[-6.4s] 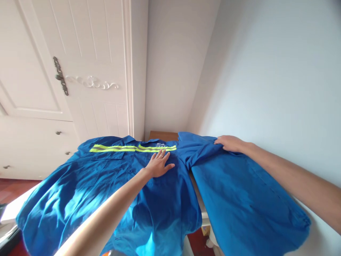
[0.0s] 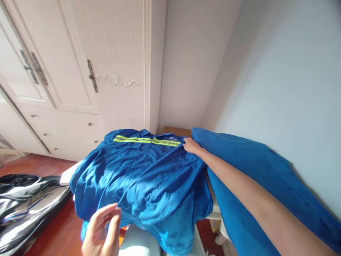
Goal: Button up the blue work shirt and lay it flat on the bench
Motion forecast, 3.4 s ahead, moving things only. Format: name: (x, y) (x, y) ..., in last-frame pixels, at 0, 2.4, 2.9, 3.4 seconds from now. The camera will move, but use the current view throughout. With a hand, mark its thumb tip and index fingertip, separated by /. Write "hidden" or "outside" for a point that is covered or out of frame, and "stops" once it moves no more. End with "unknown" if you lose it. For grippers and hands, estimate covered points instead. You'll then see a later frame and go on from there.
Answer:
blue work shirt with yellow reflective stripe: (144, 178) hidden (148, 178) (153, 180)
right hand: (181, 145)/(183, 142) (158, 156)/(157, 151) (168, 145)/(164, 143) (196, 151)/(181, 157)

